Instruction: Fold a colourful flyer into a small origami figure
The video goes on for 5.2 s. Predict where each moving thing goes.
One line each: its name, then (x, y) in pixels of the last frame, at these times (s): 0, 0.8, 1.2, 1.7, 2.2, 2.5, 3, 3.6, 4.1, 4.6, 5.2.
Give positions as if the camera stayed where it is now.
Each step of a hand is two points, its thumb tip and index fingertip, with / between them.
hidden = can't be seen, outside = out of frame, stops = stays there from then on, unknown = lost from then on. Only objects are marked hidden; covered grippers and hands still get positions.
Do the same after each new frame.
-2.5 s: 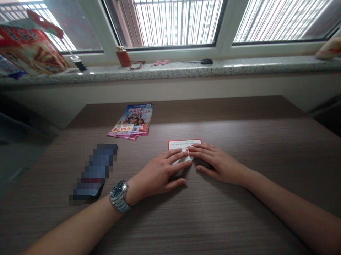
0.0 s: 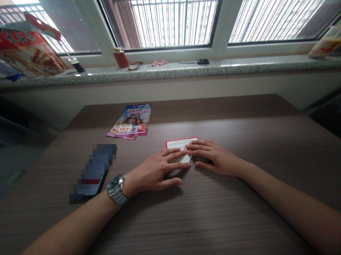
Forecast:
right hand: (197, 165)/(186, 153) (196, 161)/(185, 153) (193, 157)/(187, 152) (191, 158)/(193, 159) (195, 151)/(198, 153) (197, 148)/(200, 150) (201, 143)/(203, 146) (202, 143)/(204, 146) (195, 153)/(197, 156) (196, 150)/(199, 152) (202, 143)/(205, 146)

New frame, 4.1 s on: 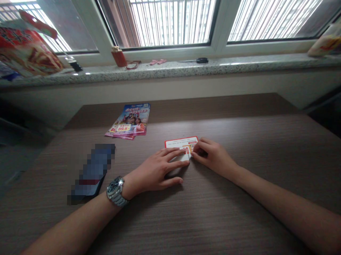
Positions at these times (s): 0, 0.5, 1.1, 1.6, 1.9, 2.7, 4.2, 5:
left hand: (182, 182)/(190, 164) (183, 182)/(190, 164) (182, 182)/(190, 164) (182, 182)/(190, 164) (182, 182)/(190, 164) (182, 182)/(190, 164) (178, 161)/(182, 154) (179, 165)/(183, 155)
right hand: (194, 153)/(196, 155) (195, 149)/(198, 151) (201, 142)/(204, 145) (199, 144)/(201, 146) (195, 151)/(195, 151) (195, 160)/(185, 155) (195, 166)/(183, 161) (195, 166)/(183, 160)

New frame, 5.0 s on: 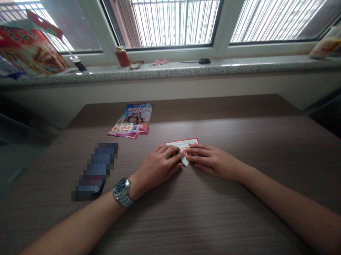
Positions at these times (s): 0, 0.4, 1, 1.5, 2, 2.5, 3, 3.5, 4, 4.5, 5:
left hand: (181, 164)/(186, 154) (179, 156)/(184, 147) (181, 154)/(185, 147) (180, 154)/(182, 148) (183, 170)/(187, 157) (185, 176)/(191, 156) (186, 176)/(191, 156) (185, 175)/(191, 156) (186, 175)/(191, 156) (185, 174)/(191, 154) (185, 175)/(190, 153)
right hand: (197, 165)/(185, 159) (197, 167)/(185, 160) (198, 172)/(186, 166) (197, 171)/(185, 165) (199, 170)/(187, 164) (198, 165)/(187, 153) (198, 165)/(187, 153) (198, 165)/(187, 152) (197, 163)/(187, 151) (198, 160)/(188, 147) (199, 159)/(190, 146)

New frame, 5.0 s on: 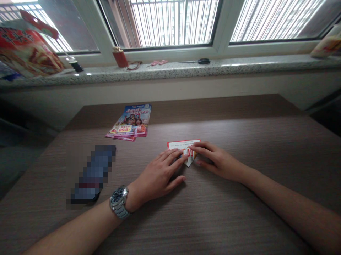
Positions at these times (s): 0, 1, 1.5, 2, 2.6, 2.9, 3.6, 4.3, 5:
right hand: (199, 162)/(189, 149) (199, 167)/(190, 166) (198, 171)/(186, 164) (198, 174)/(187, 168) (198, 174)/(188, 169) (198, 175)/(188, 169) (195, 171)/(187, 160) (196, 180)/(186, 165) (198, 182)/(187, 168)

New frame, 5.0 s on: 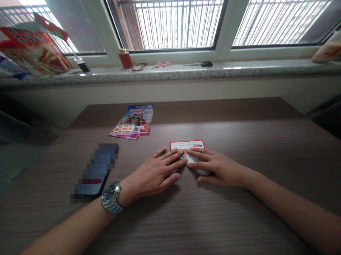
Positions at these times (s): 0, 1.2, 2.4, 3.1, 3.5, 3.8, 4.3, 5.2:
left hand: (179, 177)/(190, 162) (170, 158)/(175, 148) (180, 173)/(187, 158) (181, 177)/(190, 162) (184, 179)/(191, 160) (186, 184)/(192, 164) (185, 187)/(193, 169) (184, 188)/(193, 171)
right hand: (199, 182)/(189, 167) (199, 181)/(188, 168) (199, 175)/(189, 164) (200, 159)/(193, 148) (199, 156)/(196, 152) (194, 162)/(195, 162) (192, 163)/(194, 163) (194, 151)/(196, 153)

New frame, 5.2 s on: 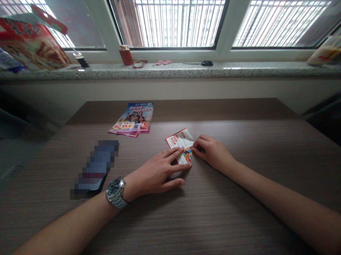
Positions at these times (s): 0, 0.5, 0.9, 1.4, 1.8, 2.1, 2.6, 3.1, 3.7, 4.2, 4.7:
right hand: (194, 149)/(196, 151) (198, 143)/(199, 145) (193, 154)/(196, 156) (193, 162)/(195, 164) (196, 145)/(197, 147) (198, 142)/(199, 144) (200, 144)/(196, 140) (202, 149)/(194, 147) (202, 155)/(197, 154) (202, 154)/(199, 154) (193, 150)/(194, 148)

